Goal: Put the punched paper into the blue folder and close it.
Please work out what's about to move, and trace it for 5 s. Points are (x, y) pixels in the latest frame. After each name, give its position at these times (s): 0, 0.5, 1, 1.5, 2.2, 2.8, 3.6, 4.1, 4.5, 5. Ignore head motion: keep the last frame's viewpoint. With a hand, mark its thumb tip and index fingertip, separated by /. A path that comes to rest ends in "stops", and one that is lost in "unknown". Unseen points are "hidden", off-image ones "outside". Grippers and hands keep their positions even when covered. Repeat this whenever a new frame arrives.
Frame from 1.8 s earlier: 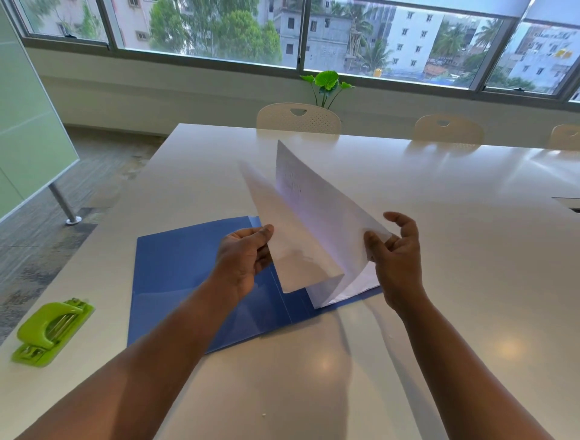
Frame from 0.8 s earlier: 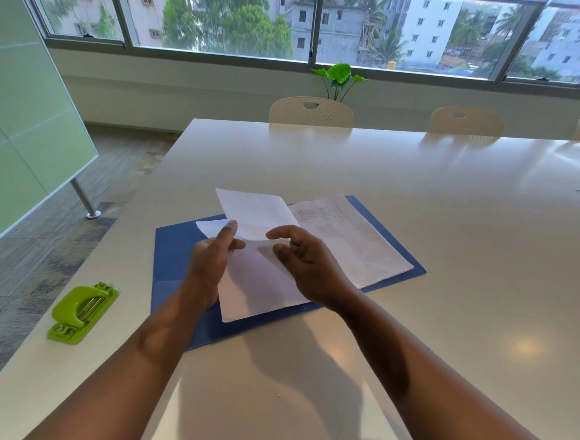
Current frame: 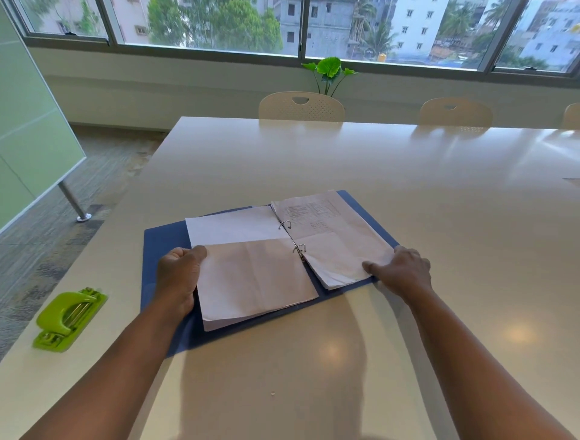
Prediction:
left hand: (204, 251)/(198, 257) (205, 256)/(199, 263) (207, 257)/(203, 264) (212, 267)/(197, 250) (213, 256)/(211, 265) (210, 254)/(203, 255) (208, 255)/(197, 252) (206, 247)/(217, 262) (203, 241)/(212, 263) (208, 260)/(199, 266)
right hand: (365, 265)/(392, 262) (385, 256)/(395, 249) (393, 238)/(392, 244) (302, 229)/(295, 230) (268, 263)/(270, 262) (375, 262)/(400, 257) (373, 214)/(371, 219) (271, 230)/(268, 232) (217, 304)/(219, 296) (337, 242)/(342, 235)

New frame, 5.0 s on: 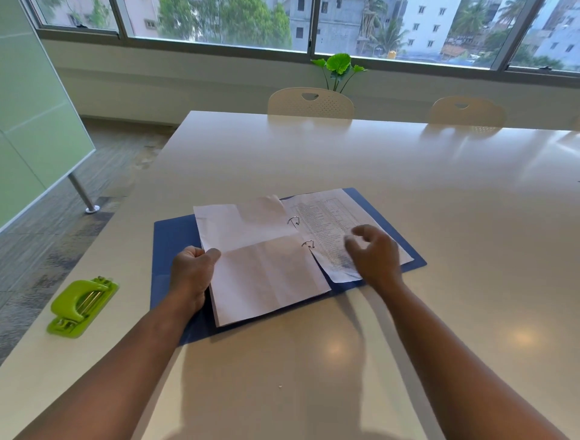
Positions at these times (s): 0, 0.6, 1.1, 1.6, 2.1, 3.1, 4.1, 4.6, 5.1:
blue ring binder folder: (285, 261) (285, 261) (285, 261) (285, 261) (285, 261) (284, 262) (282, 248) stops
stack of punched paper sheets: (299, 247) (302, 247) (302, 246) (290, 242) (257, 232) (351, 225) (349, 247) (342, 245) (342, 245)
left hand: (217, 253)/(209, 258) (216, 254)/(208, 256) (217, 254)/(205, 252) (217, 254)/(217, 242) (225, 203)/(230, 215) (315, 247)/(304, 227) (305, 263)/(302, 235) (273, 230)/(257, 220) (200, 238)/(159, 231)
right hand: (346, 239)/(351, 232) (384, 259)/(412, 258) (385, 250)/(399, 253) (336, 202)/(348, 210) (242, 272)/(247, 252) (376, 248)/(382, 229) (381, 249)/(404, 245) (375, 249)/(390, 247) (375, 249)/(395, 243)

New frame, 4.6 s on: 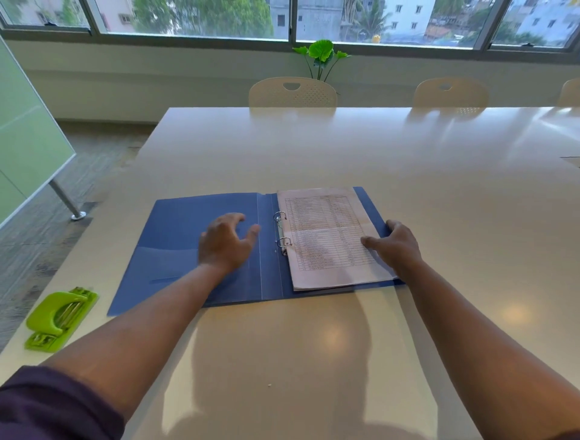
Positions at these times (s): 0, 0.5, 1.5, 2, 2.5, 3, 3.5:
blue ring binder folder: (265, 245) (266, 245) (285, 229) (298, 233) (280, 237) (272, 242) (273, 239)
stack of punched paper sheets: (330, 236) (330, 236) (330, 236) (330, 236) (315, 253) (297, 273) (280, 292)
left hand: (257, 226)/(240, 217) (183, 239)/(140, 235) (227, 115)/(237, 127) (256, 234)/(260, 221) (245, 245)/(222, 220) (240, 251)/(224, 228) (238, 240)/(216, 210)
right hand: (362, 239)/(377, 236) (362, 239)/(382, 232) (368, 221)/(370, 236) (364, 210)/(357, 228) (326, 244)/(338, 228) (317, 251)/(327, 239) (306, 237)/(321, 218)

